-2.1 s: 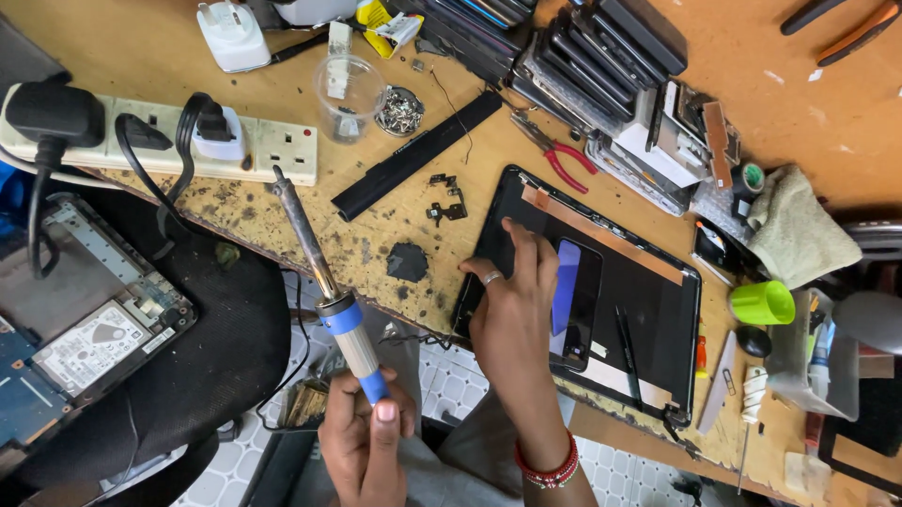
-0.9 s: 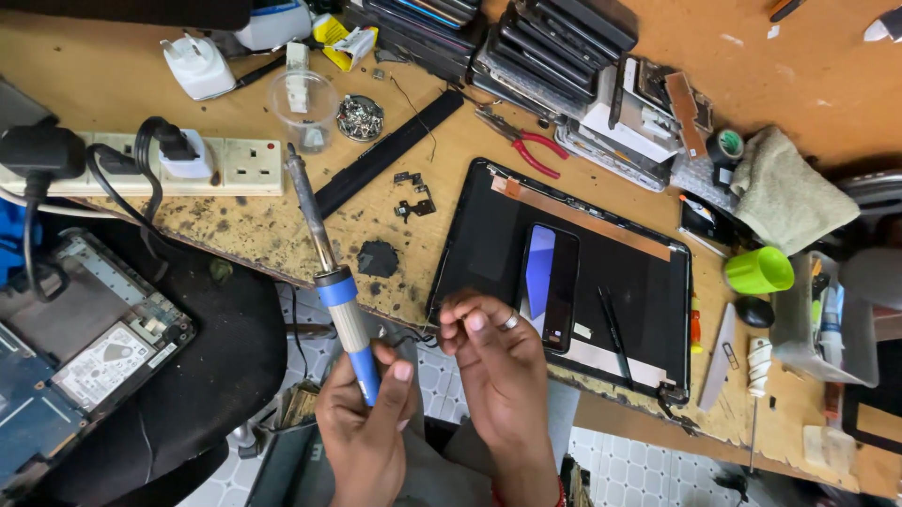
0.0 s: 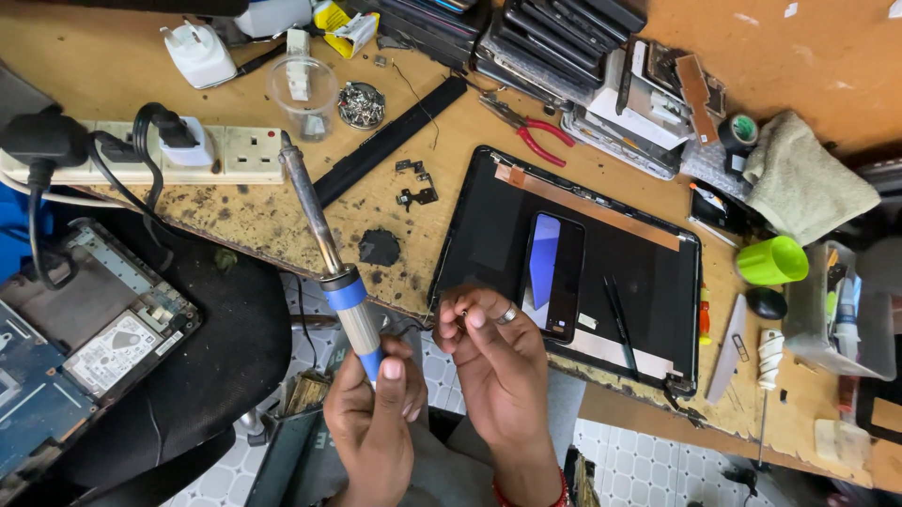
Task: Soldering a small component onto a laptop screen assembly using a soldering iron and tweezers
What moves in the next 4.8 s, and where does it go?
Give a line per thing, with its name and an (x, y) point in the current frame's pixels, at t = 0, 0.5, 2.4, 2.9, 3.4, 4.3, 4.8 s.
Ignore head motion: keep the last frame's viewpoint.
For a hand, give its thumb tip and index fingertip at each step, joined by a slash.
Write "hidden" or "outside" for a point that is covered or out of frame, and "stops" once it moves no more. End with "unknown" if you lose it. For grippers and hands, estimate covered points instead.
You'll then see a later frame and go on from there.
blue-handled soldering iron: (344, 292) (309, 300) (309, 285) (321, 242) (319, 228) (316, 216) (316, 214)
black tweezers: (620, 325) (620, 325) (620, 325) (616, 320) (658, 324) (488, 298) (471, 283)
tiny brass component: (465, 313) hidden hidden hidden hidden (414, 262) (414, 262)
left hand: (390, 362)/(409, 358) (358, 366)/(381, 359) (253, 302)/(250, 328) (308, 245)/(314, 233) (348, 225)/(350, 232) (334, 213)/(337, 226) (336, 211)/(338, 224)
right hand: (471, 314)/(456, 317) (421, 257)/(418, 257) (342, 351)/(360, 333) (614, 339)/(641, 321) (661, 346)/(660, 332) (466, 282)/(465, 272) (456, 275)/(454, 272)

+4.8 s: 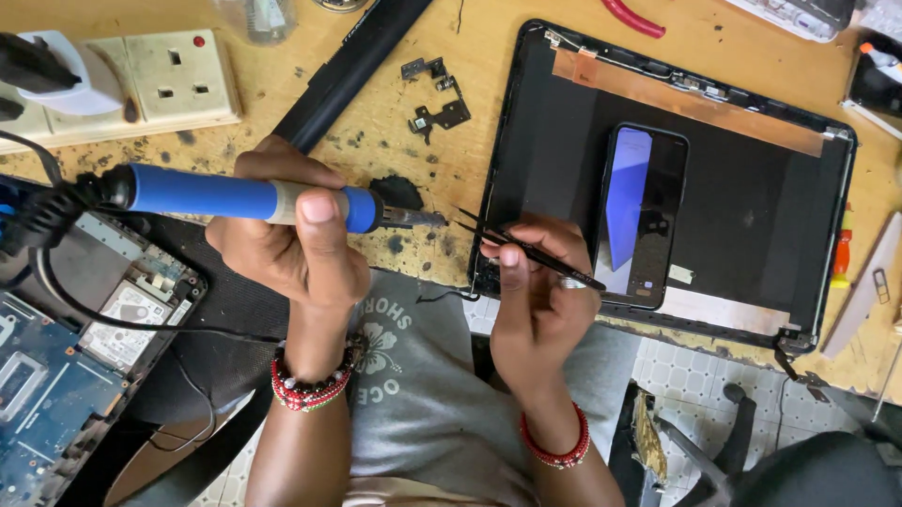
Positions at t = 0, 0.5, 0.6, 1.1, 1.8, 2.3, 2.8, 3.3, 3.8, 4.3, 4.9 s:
left hand: (317, 202)/(330, 204) (315, 202)/(333, 206) (320, 202)/(330, 203) (321, 204)/(333, 201) (327, 204)/(335, 205) (332, 203)/(336, 200) (326, 202)/(334, 202) (326, 199)/(337, 200) (318, 197)/(329, 199) (316, 191)/(330, 193) (314, 182)/(331, 188)
right hand: (513, 249)/(509, 239) (516, 248)/(516, 239) (515, 248)/(514, 238) (515, 246)/(518, 237) (519, 248)/(519, 239) (523, 243)/(528, 234) (524, 245)/(527, 237) (524, 246)/(529, 235) (524, 247)/(529, 237) stops

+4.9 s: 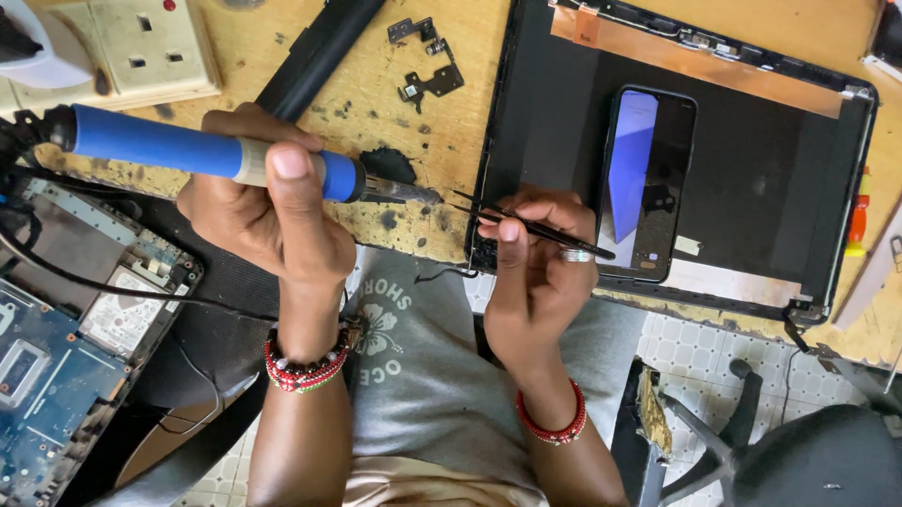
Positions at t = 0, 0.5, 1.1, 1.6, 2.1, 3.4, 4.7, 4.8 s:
left hand: (282, 152)/(308, 161) (289, 153)/(308, 164) (288, 157)/(308, 162) (291, 156)/(305, 167) (290, 157)/(309, 159) (283, 168)/(297, 177) (278, 179)/(299, 171) (272, 178)/(300, 166)

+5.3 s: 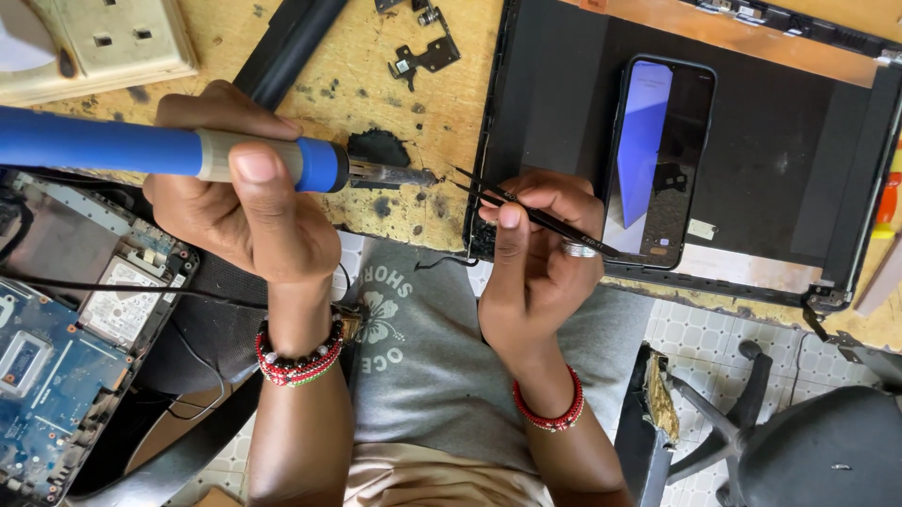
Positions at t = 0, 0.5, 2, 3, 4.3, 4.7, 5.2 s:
blue-handled soldering iron: (220, 156) (233, 156) (238, 157) (220, 158) (239, 154) stops
left hand: (249, 158)/(282, 146) (262, 161)/(291, 158) (272, 166)/(296, 151) (253, 166)/(291, 141) (272, 163)/(297, 152) stops

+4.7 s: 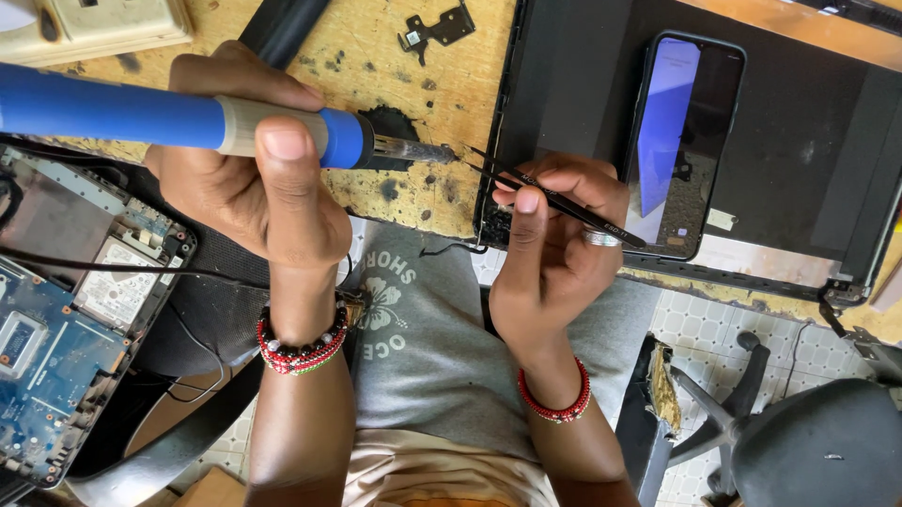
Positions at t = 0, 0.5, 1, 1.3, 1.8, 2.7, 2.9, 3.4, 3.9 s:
blue-handled soldering iron: (242, 128) (246, 126) (248, 125) (253, 119) (259, 119) (224, 134) (215, 126) (202, 107) (203, 98)
black tweezers: (555, 199) (551, 198) (553, 199) (554, 199) (553, 200) (632, 180) (604, 166) (593, 156) (586, 171)
tiny brass component: (458, 158) (458, 158) (458, 158) (458, 158) (458, 158) (508, 92) (497, 88) (489, 69) (499, 60)
left hand: (280, 140)/(308, 120) (284, 139)/(309, 124) (291, 134)/(312, 115) (296, 126)/(318, 111) (303, 124)/(320, 113) (226, 123)/(266, 106) (214, 113)/(258, 97) (195, 91)/(250, 79) (190, 88)/(260, 96)
right hand: (536, 191)/(543, 181) (531, 189)/(538, 179) (530, 189)/(534, 183) (531, 189)/(534, 183) (532, 190)/(538, 183) (633, 190)/(654, 179) (605, 169)/(624, 158) (593, 161)/(614, 153) (584, 174)/(601, 164)

